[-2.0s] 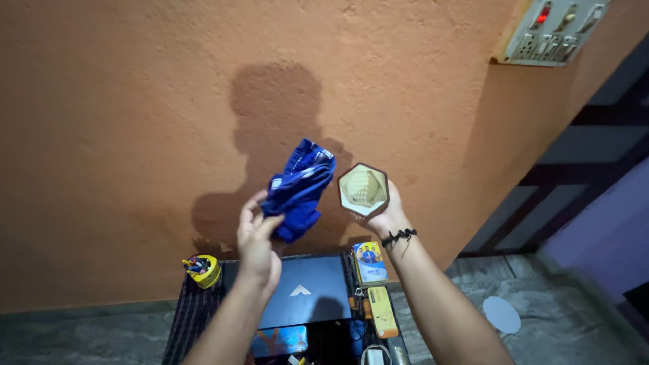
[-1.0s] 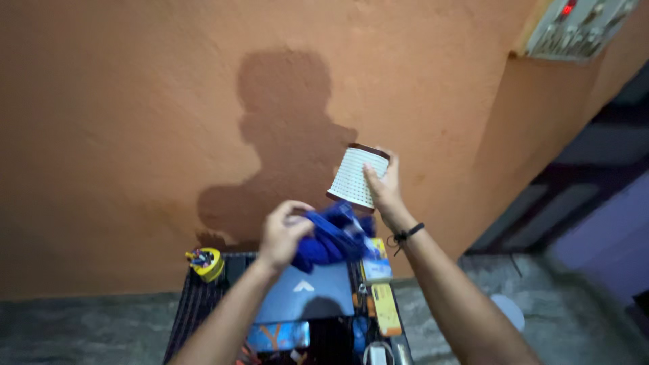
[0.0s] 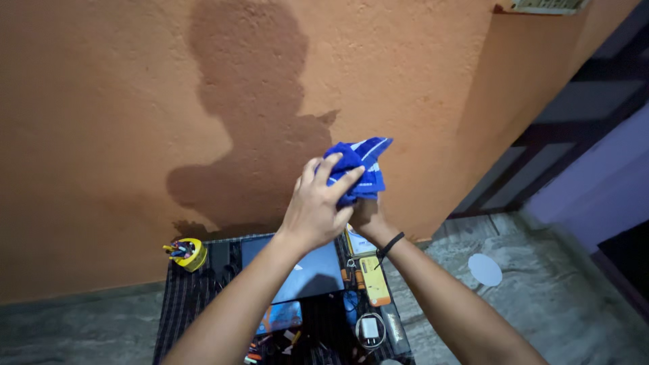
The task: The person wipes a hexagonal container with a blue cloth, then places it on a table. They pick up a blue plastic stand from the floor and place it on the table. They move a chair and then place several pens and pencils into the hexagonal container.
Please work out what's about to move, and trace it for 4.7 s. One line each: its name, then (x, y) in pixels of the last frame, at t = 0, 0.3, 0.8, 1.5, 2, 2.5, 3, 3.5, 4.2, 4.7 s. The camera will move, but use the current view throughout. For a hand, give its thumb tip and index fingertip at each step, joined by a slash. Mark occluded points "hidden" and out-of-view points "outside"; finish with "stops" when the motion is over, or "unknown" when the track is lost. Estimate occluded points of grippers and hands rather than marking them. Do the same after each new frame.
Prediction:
blue cloth with white stripes: (356, 169) (338, 152) (311, 184) (308, 226) (289, 233) (290, 217) (243, 211) stops
white hexagonal container with brown rim: (347, 192) (344, 192) (356, 177) (356, 204) (347, 253) (345, 260) (314, 287) (301, 294) (290, 308) (292, 299)
orange pen: hidden hidden hidden hidden hidden (221, 304) (221, 304) (221, 304) (221, 304) (198, 313)
left hand: (347, 209)/(361, 172) (321, 178)/(338, 149) (308, 211)/(312, 181) (298, 248)/(308, 224) (296, 255)/(287, 239) (300, 257)/(291, 232) (305, 306)/(274, 274) (309, 308)/(276, 274) (202, 330)/(191, 328) (216, 319)/(215, 318)
right hand: (333, 187)/(341, 163) (330, 199)/(352, 162) (364, 166)/(384, 164) (379, 195)/(358, 192) (360, 241)/(345, 244) (360, 247)/(341, 256) (322, 264)/(305, 276) (313, 293)/(310, 284) (304, 307)/(305, 295) (304, 296)/(307, 285)

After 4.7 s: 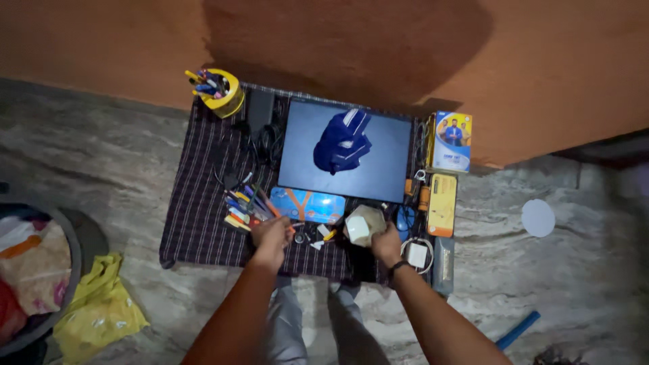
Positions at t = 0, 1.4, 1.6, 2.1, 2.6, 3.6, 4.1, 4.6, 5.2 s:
white hexagonal container with brown rim: (364, 225) (381, 205) (387, 207) (386, 215) (386, 215) (385, 214) (384, 217) (355, 234) (353, 231)
orange pen: (277, 213) (379, 208) (378, 208) (370, 215) (378, 219) (343, 229) stops
translucent purple pen: (266, 200) (266, 200) (266, 200) (278, 183) (288, 168) (368, 205) (363, 208) hidden hidden
left hand: (290, 220)/(289, 217) (331, 230)/(321, 199) (375, 248)/(357, 199) (290, 191)/(273, 198) (287, 185)/(282, 194) (365, 209)/(366, 202) (363, 218)/(359, 191) (336, 238)/(334, 209) (321, 240)/(317, 219)
right hand: (378, 229)/(384, 218) (378, 217)/(383, 202) (371, 225)/(376, 204) (367, 221)/(369, 203) (365, 237)/(369, 227) (383, 214)/(388, 197) (385, 218)/(385, 205) (356, 236)/(359, 219) (359, 233)/(364, 218)

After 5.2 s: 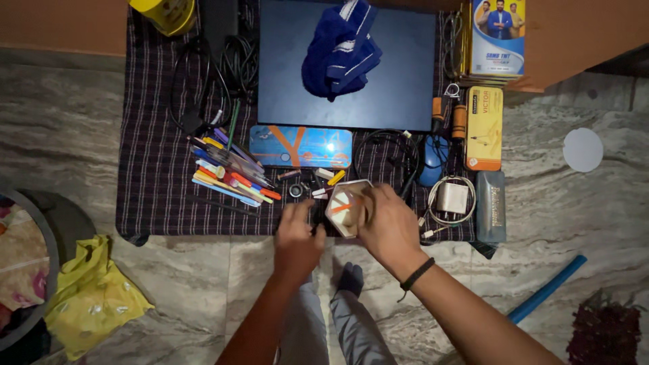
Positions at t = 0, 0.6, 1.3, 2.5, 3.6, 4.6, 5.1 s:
left hand: (318, 225)/(310, 199) (319, 214)/(317, 203) (335, 203)/(326, 201) outside outside outside outside
right hand: (364, 210)/(368, 190) (347, 214)/(353, 182) (342, 207)/(336, 191) outside outside outside outside

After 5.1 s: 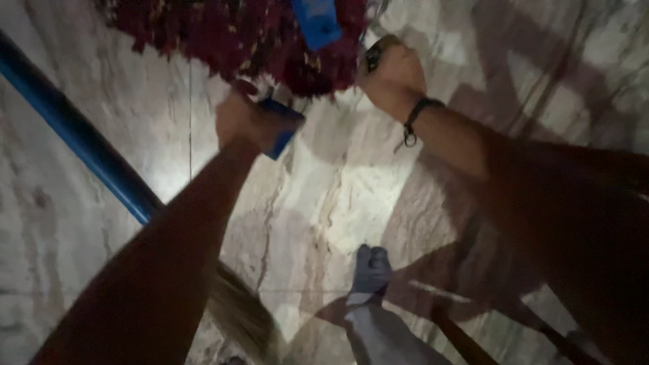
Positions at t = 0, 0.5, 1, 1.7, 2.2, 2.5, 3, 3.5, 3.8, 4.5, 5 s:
small blue plastic stand piece: (278, 127) (278, 137) (279, 147) (285, 186) (202, 294) outside outside outside outside outside outside
large blue plastic stand piece: (317, 20) (307, 60) (276, 87) (290, 133) (238, 174) (217, 264) hidden outside hidden hidden outside
dark wristwatch with open strap: (374, 56) (343, 71) (313, 86) (319, 135) (291, 160) (271, 269) hidden outside hidden hidden outside
left hand: (299, 124)/(256, 91) (276, 94)/(249, 64) (279, 106)/(253, 92) (279, 157)/(254, 128) (192, 293)/(132, 268) outside unknown
right hand: (360, 58)/(370, 59) (323, 70)/(331, 78) (295, 94)/(296, 85) (305, 127)/(306, 126) (261, 175)/(264, 170) (241, 273)/(229, 272) unknown

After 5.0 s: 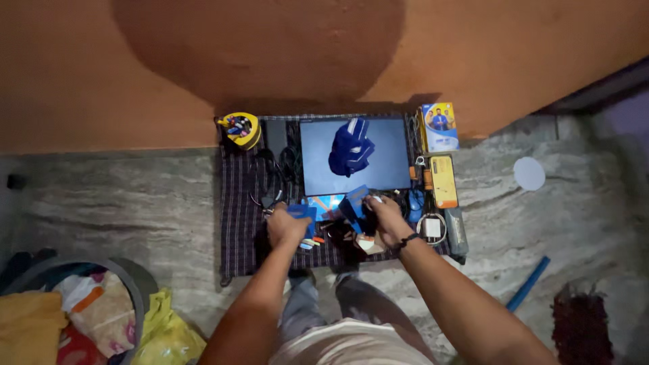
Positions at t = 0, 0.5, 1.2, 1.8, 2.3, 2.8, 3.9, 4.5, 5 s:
small blue plastic stand piece: (302, 216) (221, 189) (215, 203) stops
large blue plastic stand piece: (355, 207) (272, 194) (218, 183) (221, 201) (208, 197) (228, 233) stops
dark wristwatch with open strap: (375, 201) (291, 184) (233, 181) (222, 156) (221, 152) hidden hidden hidden hidden
left hand: (307, 220)/(286, 208) (233, 194)/(213, 194) (210, 182)/(208, 187) (214, 200)/(209, 196) (197, 196)/(189, 184) (266, 205)/(256, 196) (355, 205)/(340, 191) (388, 267)/(372, 240) (478, 335)/(478, 301)
right hand: (367, 198)/(363, 199) (280, 190)/(280, 190) (221, 185)/(220, 186) (223, 161)/(221, 167) (223, 161)/(228, 160) (285, 218)/(283, 223) (383, 218)/(390, 207) (412, 261)/(421, 243) (505, 356)/(524, 342)

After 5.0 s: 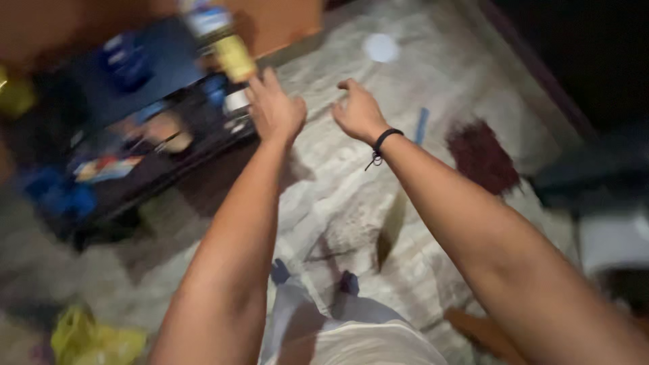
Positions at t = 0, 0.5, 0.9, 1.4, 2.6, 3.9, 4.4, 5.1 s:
orange plastic armchair: hidden (602, 362) (602, 362) (602, 362) (615, 359) (533, 299) (439, 299) (402, 306)
left hand: (296, 101)/(270, 73) (516, 170)/(528, 137) (604, 283)/(644, 266) outside outside (523, 207)/(529, 182) (428, 215)/(435, 191) (392, 226)/(398, 205)
right hand: (335, 104)/(341, 85) (528, 228)/(541, 228) (566, 356)/outside outside outside outside outside outside

